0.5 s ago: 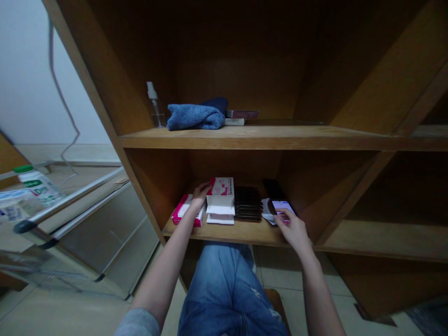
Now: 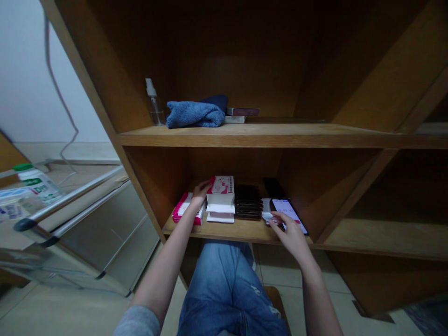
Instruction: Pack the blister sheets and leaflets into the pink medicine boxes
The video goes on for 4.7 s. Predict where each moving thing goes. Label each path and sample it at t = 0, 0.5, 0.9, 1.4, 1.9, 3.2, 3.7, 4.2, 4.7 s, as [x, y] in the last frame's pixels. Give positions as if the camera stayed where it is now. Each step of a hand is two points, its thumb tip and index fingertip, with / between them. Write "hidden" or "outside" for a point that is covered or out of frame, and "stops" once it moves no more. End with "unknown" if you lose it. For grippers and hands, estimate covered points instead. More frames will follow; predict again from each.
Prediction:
pink and white medicine box: [185, 208] [185, 208] [192, 208] [187, 187] [220, 175] [223, 181] stops
right hand: [271, 220]/[270, 214] [239, 222]/[237, 215] [193, 237]/[199, 214] [192, 227]/[198, 200] [227, 199]/[229, 184] [230, 189]/[232, 179] [230, 186]/[231, 180] [228, 195]/[232, 179] [228, 190]/[233, 180]

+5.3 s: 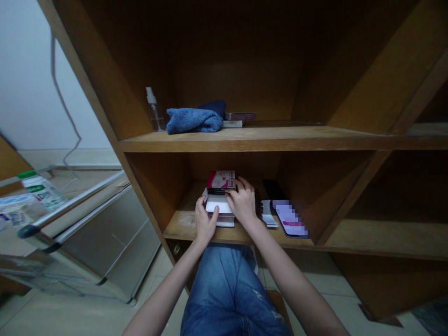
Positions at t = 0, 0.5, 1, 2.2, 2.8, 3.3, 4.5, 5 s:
dark brown blister sheets: [218, 191] [216, 193] [218, 196] [218, 203] [240, 191] [249, 190] stops
right hand: [228, 194]/[226, 193] [226, 193]/[222, 195] [224, 203]/[220, 192] [225, 214]/[215, 209] [246, 204]/[248, 192] [253, 197]/[249, 189] [239, 203]/[235, 196] [211, 204]/[212, 198]

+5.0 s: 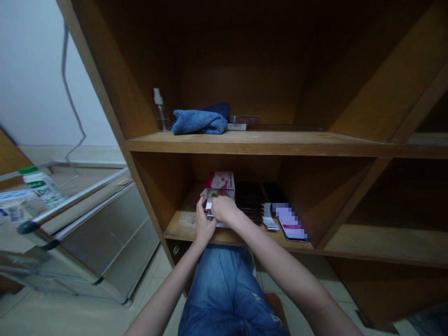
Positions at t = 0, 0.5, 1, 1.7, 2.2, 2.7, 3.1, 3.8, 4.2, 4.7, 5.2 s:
folded white paper leaflet: hidden hidden [237, 201] [271, 211] [270, 215] stops
left hand: [215, 212]/[203, 196] [218, 212]/[203, 196] [217, 210]/[206, 196] [213, 213]/[206, 201] [229, 237]/[231, 233] [228, 235]/[231, 229] [230, 232]/[232, 226] [245, 213]/[235, 202] [245, 211]/[238, 201] [246, 209]/[240, 198] [250, 207]/[239, 193]
right hand: [213, 205]/[213, 200] [218, 202]/[213, 199] [260, 204]/[258, 203] [273, 227]/[271, 221] [258, 232]/[257, 225] [226, 241]/[229, 226] [230, 236]/[230, 224] [260, 194]/[264, 190] [258, 196]/[262, 191] [259, 191]/[261, 190] [263, 191]/[265, 188]

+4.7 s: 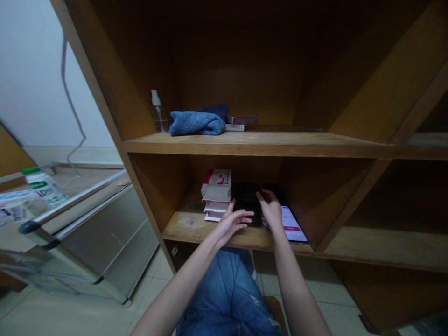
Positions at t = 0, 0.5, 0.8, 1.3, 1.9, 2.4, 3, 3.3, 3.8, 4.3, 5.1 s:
dark brown blister sheets: [247, 196] [250, 191] [255, 196] [233, 210] [229, 238] [226, 232] [234, 218] [235, 223] [232, 223] [229, 240] [217, 232]
left hand: [244, 210]/[238, 199] [248, 208]/[237, 194] [240, 213]/[235, 201] [228, 227]/[219, 220] [217, 231]/[219, 222] [218, 231]/[216, 215] [224, 226]/[221, 219] [225, 226]/[223, 226] [228, 236]/[222, 222] [223, 243]/[219, 228] [219, 234]/[214, 220]
right hand: [258, 192]/[260, 191] [262, 192]/[264, 189] [267, 207]/[277, 198] [244, 227]/[258, 207] [238, 237]/[233, 214] [237, 241]/[232, 214] [242, 225]/[240, 212] [244, 222]/[238, 222] [237, 235]/[240, 213] [231, 249]/[236, 214] [268, 229]/[268, 219]

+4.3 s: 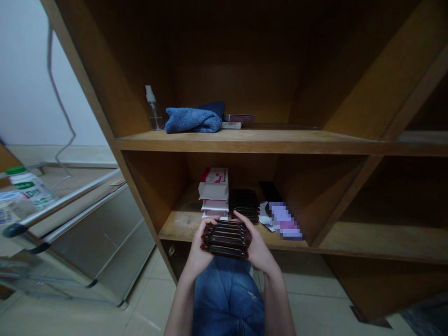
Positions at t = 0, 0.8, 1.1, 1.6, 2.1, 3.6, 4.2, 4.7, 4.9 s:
dark brown blister sheets: [227, 238] [214, 230] [213, 230] [213, 228] [225, 235] [227, 243] stops
folded white paper leaflet: [265, 214] [265, 214] [266, 216] [265, 212] [260, 203] [224, 224] [217, 221] [221, 225] [221, 224]
left hand: [220, 242]/[217, 227] [217, 233]/[212, 219] [215, 231]/[209, 217] [214, 229]/[209, 215] [225, 238]/[223, 224] [219, 227]/[220, 222] [217, 227]/[217, 222] [223, 231]/[221, 223] [222, 231]/[219, 223]
right hand: [229, 247]/[233, 212] [265, 226]/[265, 217] [274, 227]/[275, 220] [271, 223]/[271, 223] [263, 215]/[262, 212] [234, 226]/[235, 219] [235, 229]/[235, 224] [236, 225]/[237, 221] [234, 227]/[235, 223]

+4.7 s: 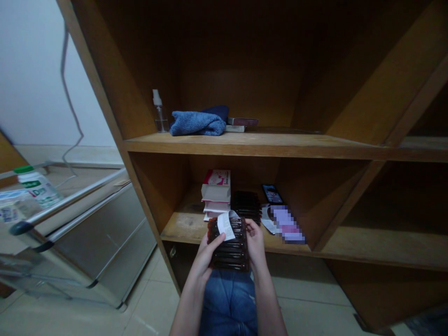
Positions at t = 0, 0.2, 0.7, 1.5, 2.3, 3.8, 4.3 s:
dark brown blister sheets: [228, 244] [228, 243] [210, 228] [218, 206] [216, 198] stops
folded white paper leaflet: [225, 226] [226, 225] [208, 213] [219, 194] hidden hidden [218, 186]
left hand: [225, 232]/[223, 225] [225, 232]/[222, 225] [208, 220]/[206, 215] [217, 197]/[219, 201] [212, 201]/[215, 196] [207, 204]/[210, 200] [213, 201]/[211, 198]
right hand: [239, 226]/[239, 223] [236, 229]/[238, 224] [230, 220]/[226, 216] [232, 193]/[222, 182] [235, 193]/[222, 184] [228, 186]/[221, 186] [227, 184]/[221, 184]

